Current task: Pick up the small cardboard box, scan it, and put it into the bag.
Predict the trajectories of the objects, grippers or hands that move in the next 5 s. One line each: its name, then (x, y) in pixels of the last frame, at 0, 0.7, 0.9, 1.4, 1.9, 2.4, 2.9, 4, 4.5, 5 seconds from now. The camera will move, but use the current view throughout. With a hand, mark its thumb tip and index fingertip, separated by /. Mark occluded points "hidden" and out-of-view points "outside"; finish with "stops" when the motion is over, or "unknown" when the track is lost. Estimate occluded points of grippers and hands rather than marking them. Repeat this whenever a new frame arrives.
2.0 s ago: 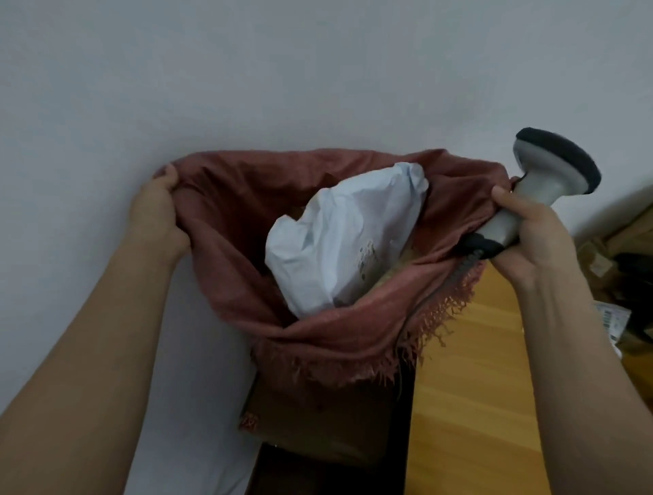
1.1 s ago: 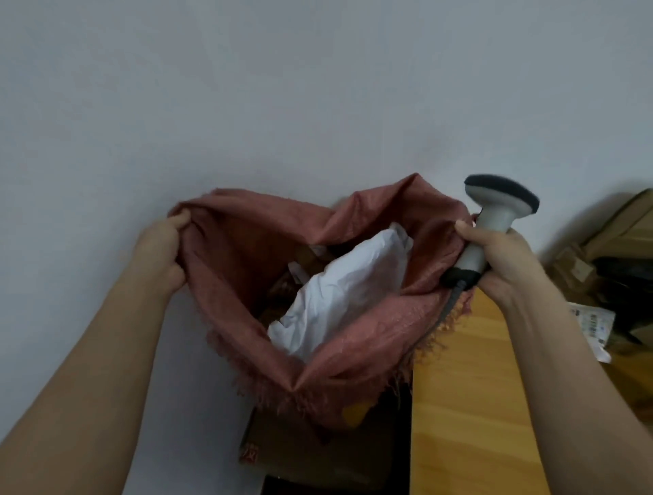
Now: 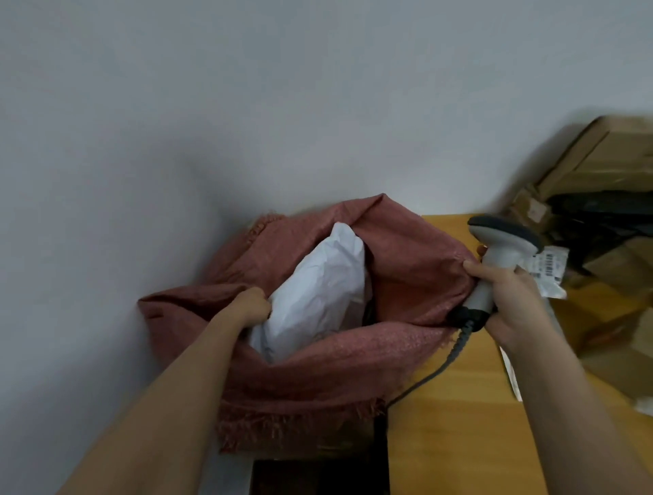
gray barcode scanner: (497, 260) (477, 257) (468, 234) (473, 252) (492, 260) (598, 283) outside outside outside outside
red woven sack: (311, 316) (306, 316) (312, 319) (316, 330) (312, 332) (282, 335) stops
large crumpled white parcel: (316, 296) (316, 296) (336, 317) (359, 317) (359, 317) (405, 294) (378, 299) stops
left hand: (265, 306)/(263, 312) (295, 255)/(287, 264) (354, 339)/(365, 323) (258, 333)/(244, 323) (302, 311)/(298, 309) (376, 290)/(372, 291) (560, 310)/(558, 312) outside/(619, 313) outside/(635, 301) outside
right hand: (460, 261)/(469, 249) (443, 254)/(454, 242) (430, 238)/(441, 222) (440, 249)/(451, 239) (455, 262)/(467, 258) (563, 288)/(552, 281) outside outside outside outside

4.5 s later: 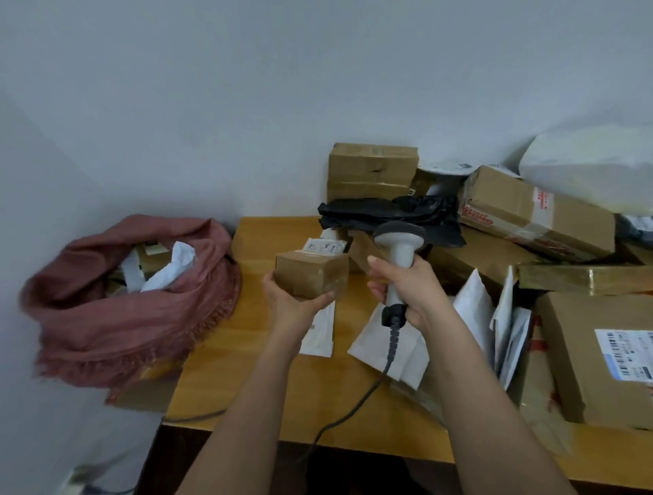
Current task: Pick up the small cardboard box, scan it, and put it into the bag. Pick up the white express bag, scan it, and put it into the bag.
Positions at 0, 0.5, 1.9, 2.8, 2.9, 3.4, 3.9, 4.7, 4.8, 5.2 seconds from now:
gray barcode scanner: (399, 263) (358, 253) (368, 260) (321, 245) (318, 244) (322, 233) (287, 239) (369, 260) (422, 265) (609, 304)
small cardboard box: (311, 274) (305, 257) (302, 244) (240, 254) (236, 252) (230, 253) (160, 269) (99, 290) stops
left hand: (333, 291)/(275, 263) (303, 278)/(280, 268) (313, 292)/(301, 272) (250, 283)/(248, 274) (246, 282)/(244, 273) (241, 281)/(238, 271) (146, 272)/(159, 268) (245, 262)/(248, 262) (279, 256)/(282, 258) (426, 281)/(422, 274)
right hand: (369, 256)/(380, 256) (316, 257)/(354, 239) (331, 247)/(364, 243) (309, 228)/(306, 245) (307, 226)/(303, 244) (309, 211)/(304, 236) (261, 222)/(270, 242) (349, 245)/(352, 259) (400, 245)/(401, 259) (587, 276)/(579, 283)

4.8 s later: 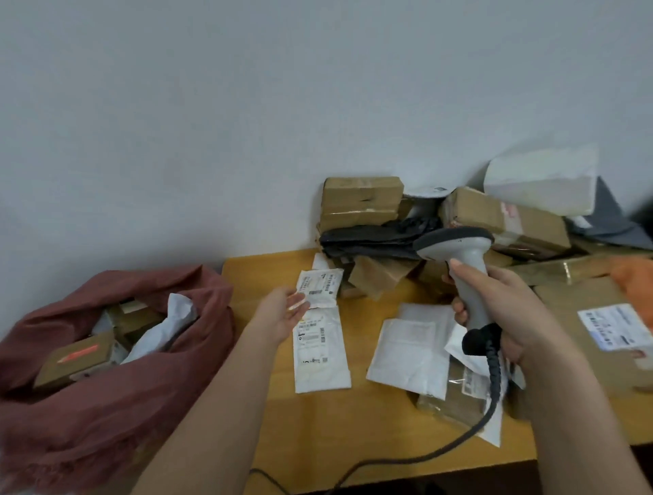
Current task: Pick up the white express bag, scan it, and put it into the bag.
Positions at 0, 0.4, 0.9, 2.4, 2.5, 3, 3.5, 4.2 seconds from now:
gray barcode scanner: (466, 274) (616, 283) (601, 286) (522, 269) (520, 266) (522, 247) (495, 261) (483, 247)
puffy white bubble mailer: (500, 319) (500, 319) (504, 324) (455, 276) (452, 278) (434, 272) (438, 264) (354, 268)
left hand: (297, 290)/(299, 292) (444, 292)/(436, 287) (461, 331)/(447, 323) (382, 272)/(379, 259) (393, 265)/(361, 247) (410, 288)/(396, 275) (414, 272)/(413, 266) (341, 286)/(332, 273)
right hand: (445, 259)/(443, 272) (594, 264)/(588, 271) (586, 273)/(577, 283) (479, 280)/(511, 266) (479, 281)/(508, 263) (484, 263)/(512, 239) (456, 276)/(485, 257) (483, 228)/(460, 242)

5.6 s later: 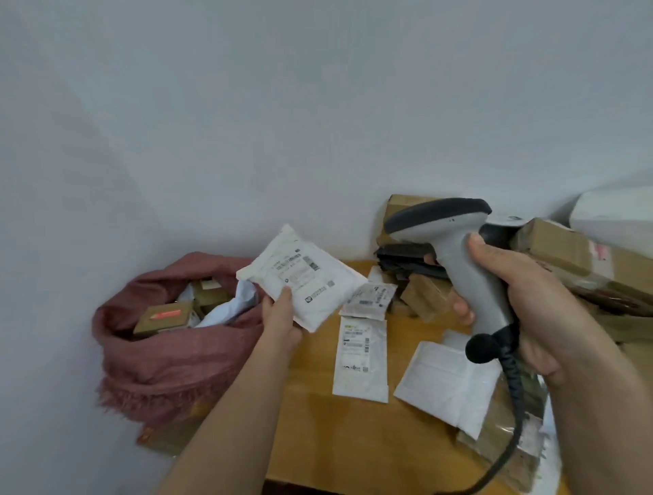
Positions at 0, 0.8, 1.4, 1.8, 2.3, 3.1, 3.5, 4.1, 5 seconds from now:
gray barcode scanner: (461, 263) (417, 330) (395, 336) (397, 327) (413, 326) (381, 296) (326, 274) (367, 280) (363, 299)
puffy white bubble mailer: (302, 278) (193, 292) stops
long flat white mailer with yellow mark: (361, 357) (361, 355) (343, 375) (344, 376) (343, 380) (204, 318) (186, 316) (177, 321) (177, 321)
small white mailer: (368, 300) (368, 300) (368, 300) (368, 300) (368, 300) (368, 300) (368, 300) (364, 297) (332, 347)
left hand: (294, 290)/(284, 285) (356, 384)/(358, 369) (355, 429)/(359, 395) (362, 427)/(361, 399) (355, 418)/(328, 408) (211, 352)/(209, 352) (190, 314)/(197, 328) (350, 322)/(353, 288) (348, 347)/(333, 322)
right hand: (466, 232)/(427, 256) (416, 308)/(403, 321) (387, 316)/(381, 335) (390, 311)/(384, 333) (409, 311)/(398, 336) (375, 276)/(361, 291) (321, 258)/(313, 273) (364, 266)/(360, 280) (362, 288)/(355, 301)

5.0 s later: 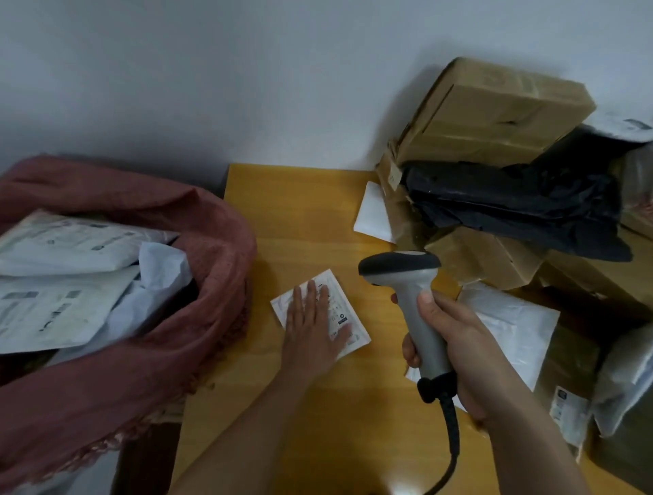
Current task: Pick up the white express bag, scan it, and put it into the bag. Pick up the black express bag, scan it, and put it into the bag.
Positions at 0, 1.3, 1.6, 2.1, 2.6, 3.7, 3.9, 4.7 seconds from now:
gray barcode scanner: (415, 306) (434, 358) (434, 371) (450, 397) (509, 447) hidden outside outside
small white mailer: (320, 314) (333, 339) (307, 365) (330, 342) (330, 335) (64, 237) (4, 265) (41, 260)
left hand: (346, 321)/(321, 282) (296, 330)/(301, 307) (332, 365)/(267, 343) (330, 360)/(322, 350) (329, 352)/(320, 341) (41, 259)/(11, 273) (48, 306)/outside (494, 227)/(492, 175)
right hand: (420, 291)/(390, 297) (425, 324)/(404, 340) (429, 342)/(408, 365) (443, 370)/(411, 389) (522, 428)/(449, 423) unknown

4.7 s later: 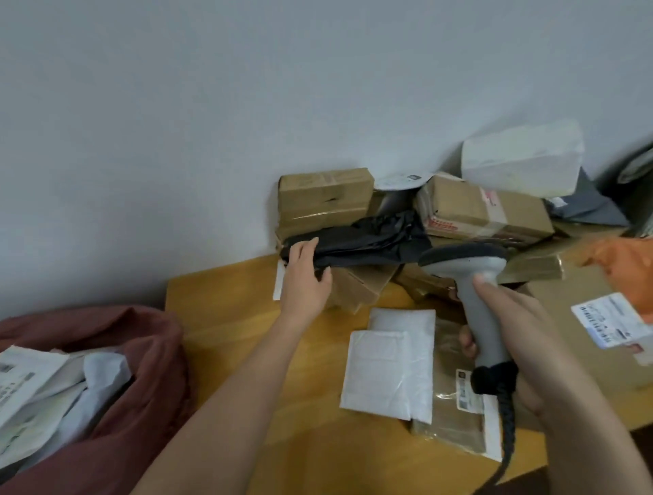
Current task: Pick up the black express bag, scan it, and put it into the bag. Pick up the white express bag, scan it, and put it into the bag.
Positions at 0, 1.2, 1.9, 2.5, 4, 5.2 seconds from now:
gray barcode scanner: (474, 301) (362, 326) (346, 387) (331, 387) (231, 376) (446, 322)
black plastic express bag: (357, 243) (282, 346) (275, 411) (270, 413) outside (126, 320)
left hand: (327, 264)/(314, 235) (247, 431)/(256, 413) (302, 465)/(292, 416) (307, 459)/(292, 415) outside (362, 379)/(372, 331)
right hand: (472, 269)/(454, 292) (346, 306)/(337, 322) (332, 365)/(328, 391) (318, 363)/(314, 389) (202, 356)/(213, 369) (434, 303)/(425, 321)

